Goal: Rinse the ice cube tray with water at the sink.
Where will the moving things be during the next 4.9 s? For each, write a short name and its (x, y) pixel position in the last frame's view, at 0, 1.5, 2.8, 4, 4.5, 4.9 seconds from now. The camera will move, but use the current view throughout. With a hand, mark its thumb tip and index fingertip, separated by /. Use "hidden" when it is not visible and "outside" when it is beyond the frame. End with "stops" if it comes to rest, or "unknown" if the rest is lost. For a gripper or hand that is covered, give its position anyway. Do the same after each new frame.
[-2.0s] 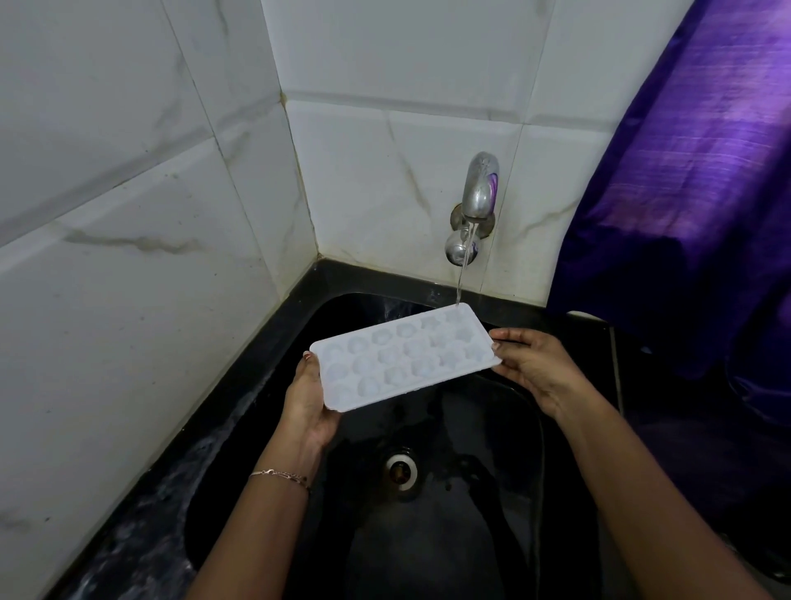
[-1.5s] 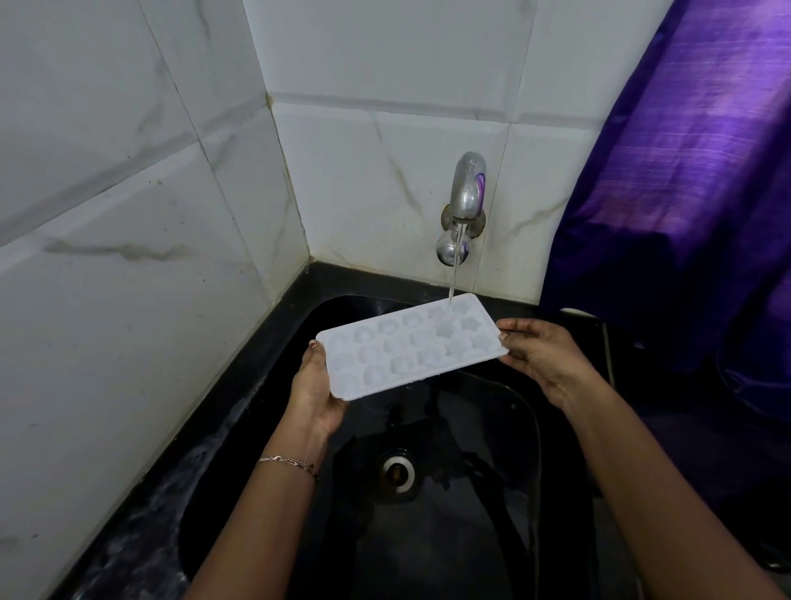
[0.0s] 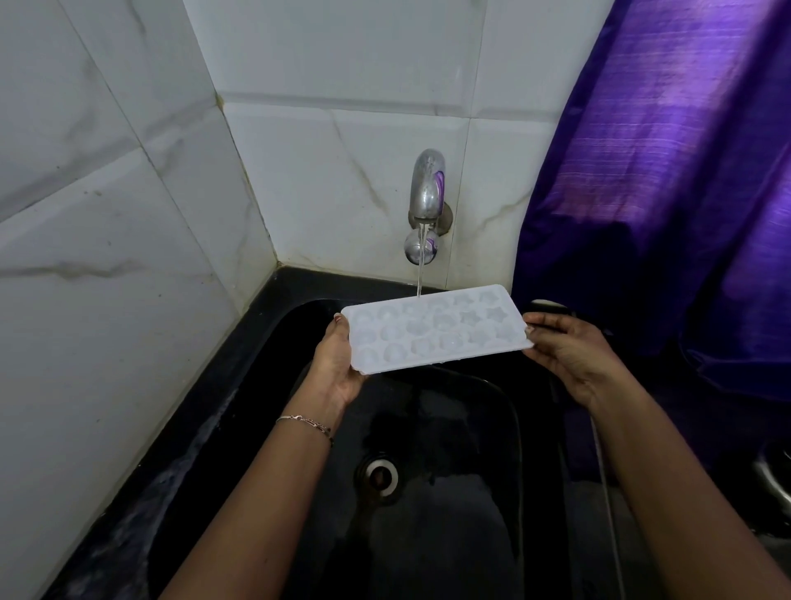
white ice cube tray: (435, 329) (476, 338) (348, 378) (383, 335) (399, 322) (409, 314)
left hand: (342, 316)/(366, 314) (377, 316)/(407, 316) (254, 399)/(275, 385) (291, 343)/(311, 335) (303, 321)/(331, 317) (316, 309)/(342, 308)
right hand: (524, 329)/(523, 318) (570, 345)/(569, 332) (441, 353)/(440, 336) (474, 326)/(475, 310) (488, 319)/(491, 304) (498, 312)/(504, 300)

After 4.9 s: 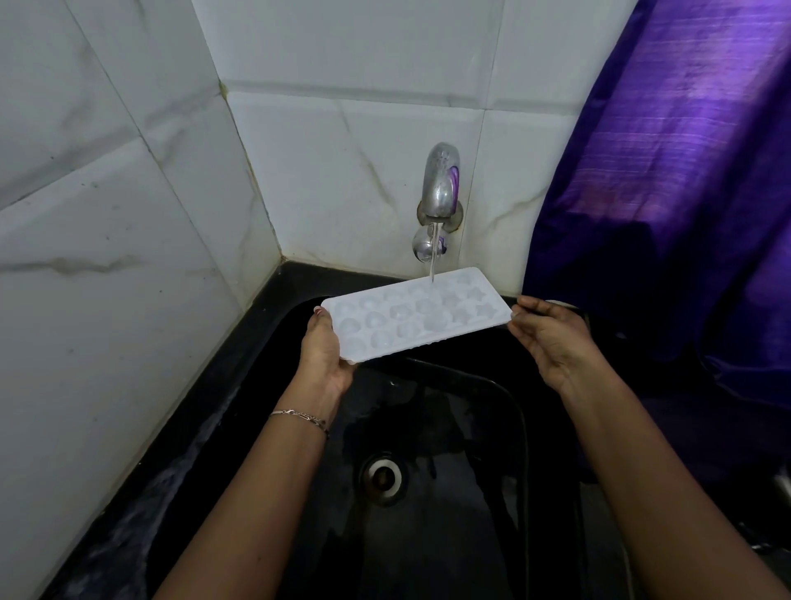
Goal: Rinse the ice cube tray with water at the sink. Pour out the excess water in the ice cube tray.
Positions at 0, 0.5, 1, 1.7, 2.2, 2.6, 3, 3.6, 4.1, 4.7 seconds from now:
white ice cube tray: (417, 314) (443, 305) (458, 305) (492, 301) (484, 330) (425, 397) (364, 411) (357, 388) (357, 380) (389, 423)
left hand: (321, 308)/(347, 306) (352, 292)/(374, 292) (367, 287)/(388, 288) (398, 280)/(421, 283) (383, 307)/(410, 308) (318, 376)/(342, 373) (244, 404)/(280, 397) (243, 379)/(270, 374) (244, 370)/(273, 367) (271, 400)/(303, 394)
right hand: (509, 314)/(515, 301) (539, 315)/(545, 303) (553, 321)/(559, 307) (591, 318)/(603, 306) (591, 349)/(598, 337) (528, 407)/(529, 398) (476, 303)/(471, 305) (403, 221)/(412, 233) (419, 221)/(420, 236) (494, 390)/(473, 373)

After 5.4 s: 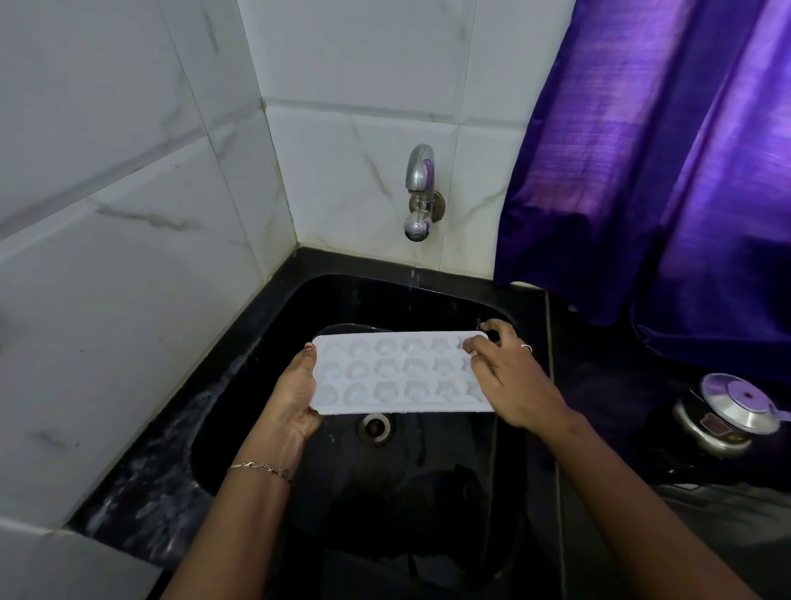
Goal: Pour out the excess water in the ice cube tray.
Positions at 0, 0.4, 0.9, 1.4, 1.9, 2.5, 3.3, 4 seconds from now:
white ice cube tray: (404, 371) (418, 372) (420, 373) (423, 372) (423, 373) (421, 370) (422, 366) (426, 371)
left hand: (314, 346)/(334, 347) (328, 348)/(347, 348) (328, 351)/(350, 353) (329, 350)/(356, 352) (330, 351)/(357, 352) (332, 345)/(358, 347) stops
right hand: (475, 354)/(459, 347) (491, 351)/(474, 346) (494, 350)/(476, 345) (498, 348)/(480, 346) (494, 351)/(466, 345) (487, 353)/(453, 350) (475, 355)/(451, 335) (450, 356)/(434, 352)

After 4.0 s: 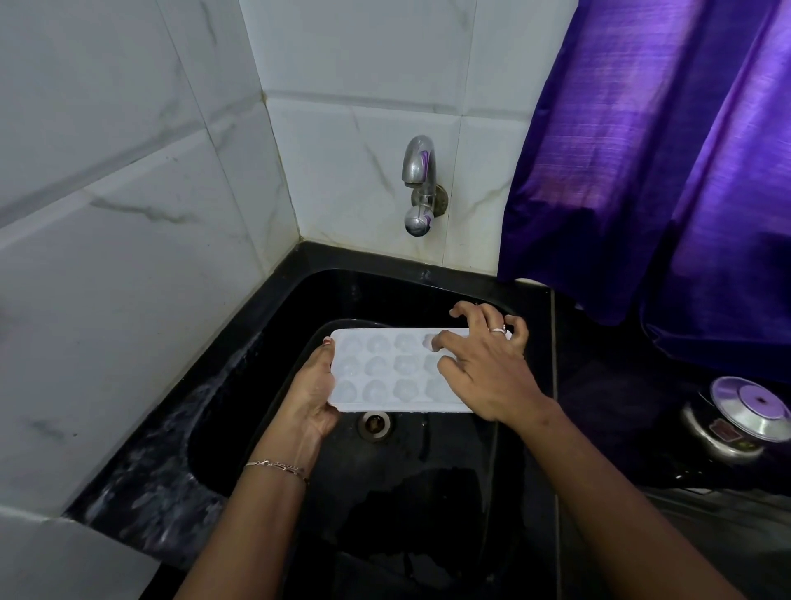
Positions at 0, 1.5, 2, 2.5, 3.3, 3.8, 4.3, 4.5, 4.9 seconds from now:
right hand: (446, 354)/(431, 349) (422, 354)/(399, 347) (424, 356)/(401, 351) (393, 357)/(377, 346) (388, 350)/(374, 343) (364, 352)/(358, 342) (364, 358)/(357, 348) stops

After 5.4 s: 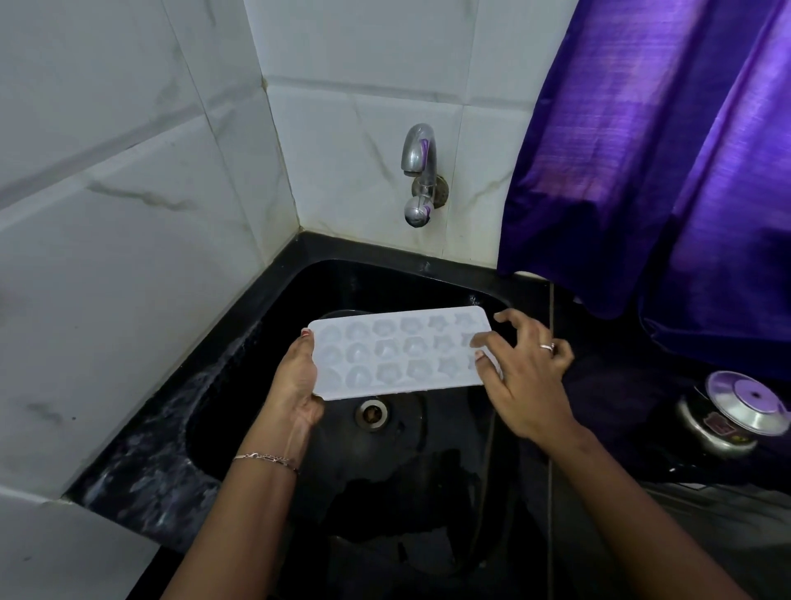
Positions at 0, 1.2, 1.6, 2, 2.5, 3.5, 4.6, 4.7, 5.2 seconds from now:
right hand: (481, 355)/(472, 349) (484, 344)/(464, 344) (455, 348)/(446, 352) (458, 350)/(443, 355) (461, 353)/(439, 352) (439, 363)/(421, 361) (404, 367)/(392, 357) (403, 366)/(391, 360) (410, 365)/(393, 361)

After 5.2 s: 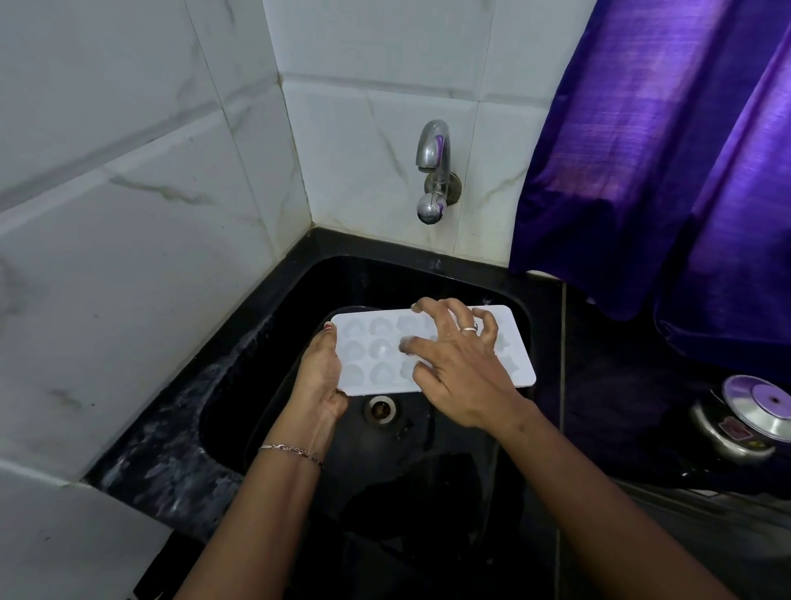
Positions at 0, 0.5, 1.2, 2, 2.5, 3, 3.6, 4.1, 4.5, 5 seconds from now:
white ice cube tray: (429, 349) (432, 344) (435, 348) (443, 354) (440, 353) (430, 347) (406, 339) (408, 338) (407, 340) (414, 339)
left hand: (332, 326)/(360, 324) (334, 321)/(360, 321) (336, 322)/(361, 325) (343, 328)/(368, 331) (342, 326)/(369, 328) (333, 322)/(358, 323) (310, 317)/(336, 316) (314, 317)/(338, 317) (312, 318)/(336, 318) (319, 318)/(345, 318)
right hand: (421, 361)/(404, 356) (416, 358)/(403, 343) (400, 363)/(382, 355) (378, 377)/(364, 362) (378, 368)/(362, 362) (407, 356)/(398, 325) (480, 365)/(482, 350) (480, 364)/(479, 363) (478, 367)/(475, 365) (453, 378)/(451, 362)

